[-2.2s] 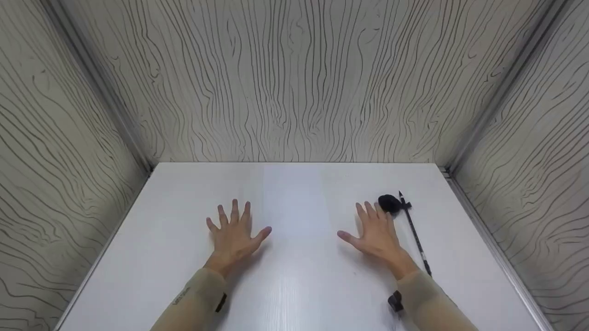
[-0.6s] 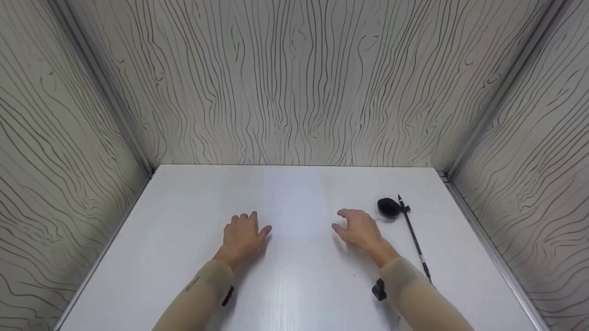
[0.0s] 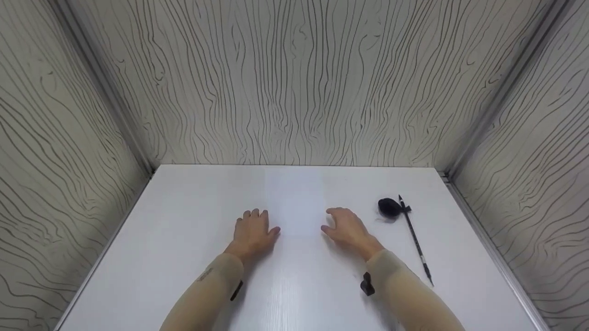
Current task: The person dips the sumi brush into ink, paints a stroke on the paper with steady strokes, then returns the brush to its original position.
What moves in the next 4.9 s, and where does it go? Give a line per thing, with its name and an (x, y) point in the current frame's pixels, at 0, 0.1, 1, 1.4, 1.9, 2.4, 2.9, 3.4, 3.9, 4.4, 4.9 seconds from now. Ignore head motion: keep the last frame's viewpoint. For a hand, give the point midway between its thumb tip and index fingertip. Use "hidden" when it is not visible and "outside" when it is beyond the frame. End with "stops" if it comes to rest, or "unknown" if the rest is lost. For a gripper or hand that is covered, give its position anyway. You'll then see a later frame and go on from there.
white sheet of paper: (294, 201) (294, 201) (294, 201) (294, 201) (294, 200) (295, 203) (296, 211) (298, 218) (301, 223) (305, 227) (307, 230)
left hand: (280, 228) (282, 228) (292, 223) (294, 224) (294, 227) (295, 231) (295, 240) (295, 251) (294, 263) (297, 271) (297, 277)
right hand: (333, 227) (331, 226) (322, 221) (318, 221) (319, 225) (319, 230) (322, 238) unknown

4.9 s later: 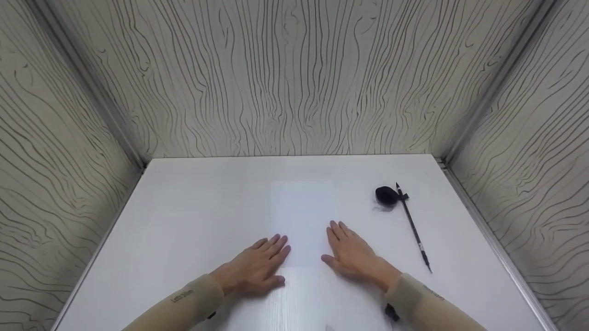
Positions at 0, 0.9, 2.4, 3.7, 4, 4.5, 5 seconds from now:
dark sumi brush: (413, 226) (413, 226) (413, 226) (411, 226) (411, 227) (407, 225) (405, 213)
right hand: (333, 249) (381, 217) (418, 232) (417, 240) (417, 241) (415, 236) (412, 220)

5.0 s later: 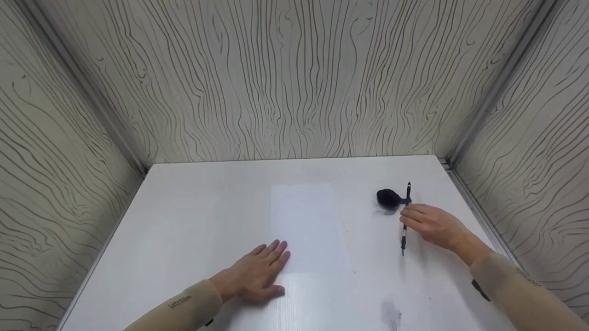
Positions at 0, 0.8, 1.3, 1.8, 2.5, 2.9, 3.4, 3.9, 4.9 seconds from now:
dark sumi brush: (406, 218) (422, 176) (430, 163) (433, 167) (429, 175) (429, 177) (413, 173) (405, 179) (428, 174)
right hand: (413, 224) (424, 184) (434, 168) (439, 171) (431, 182) (431, 184) (417, 179) (410, 186) (429, 181)

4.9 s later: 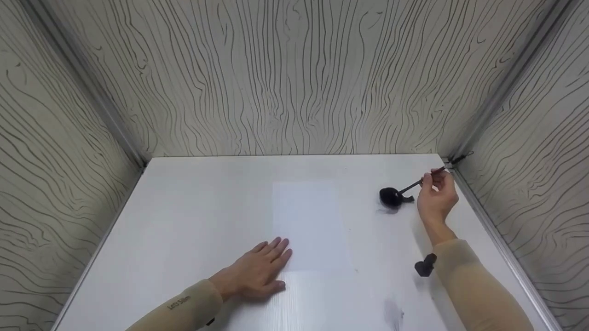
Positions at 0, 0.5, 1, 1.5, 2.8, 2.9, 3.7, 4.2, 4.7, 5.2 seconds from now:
dark sumi brush: (433, 174) (408, 177) (440, 174) (449, 178) (449, 175) (448, 175) (451, 176) (450, 176) (450, 178) (457, 174)
right hand: (434, 180) (411, 186) (443, 180) (452, 183) (456, 180) (454, 180) (457, 180) (456, 180) (453, 181) (460, 179)

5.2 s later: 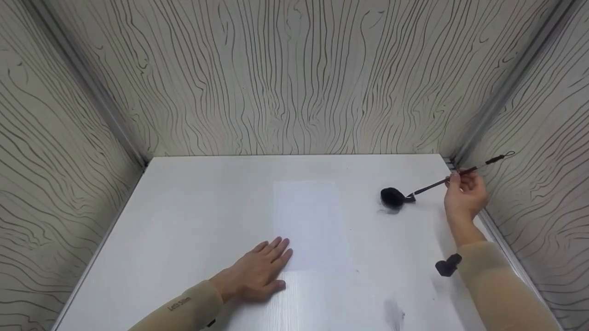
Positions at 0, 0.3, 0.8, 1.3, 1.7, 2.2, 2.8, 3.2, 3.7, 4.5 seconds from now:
dark sumi brush: (458, 175) (458, 174) (447, 174) (454, 173) (452, 175) (449, 176) (456, 175) (451, 177) (459, 178) (438, 165)
right hand: (462, 179) (461, 178) (451, 178) (458, 177) (457, 178) (453, 181) (461, 179) (454, 181) (461, 182) (443, 168)

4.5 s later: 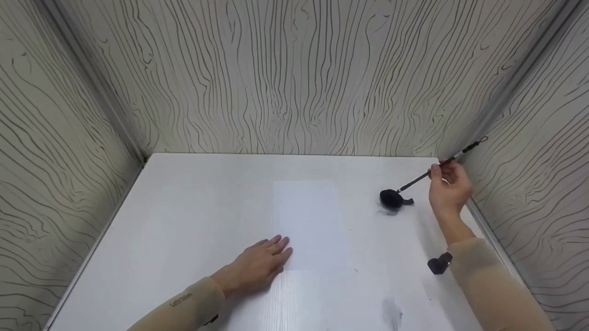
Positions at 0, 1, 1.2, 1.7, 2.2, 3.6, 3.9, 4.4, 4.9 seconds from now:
dark sumi brush: (438, 168) (388, 165) (378, 164) (357, 167) (337, 172) (316, 178) (316, 180) (317, 181) (321, 181)
right hand: (443, 171) (392, 169) (382, 170) (360, 172) (340, 177) (319, 183) (318, 185) (318, 188) (322, 188)

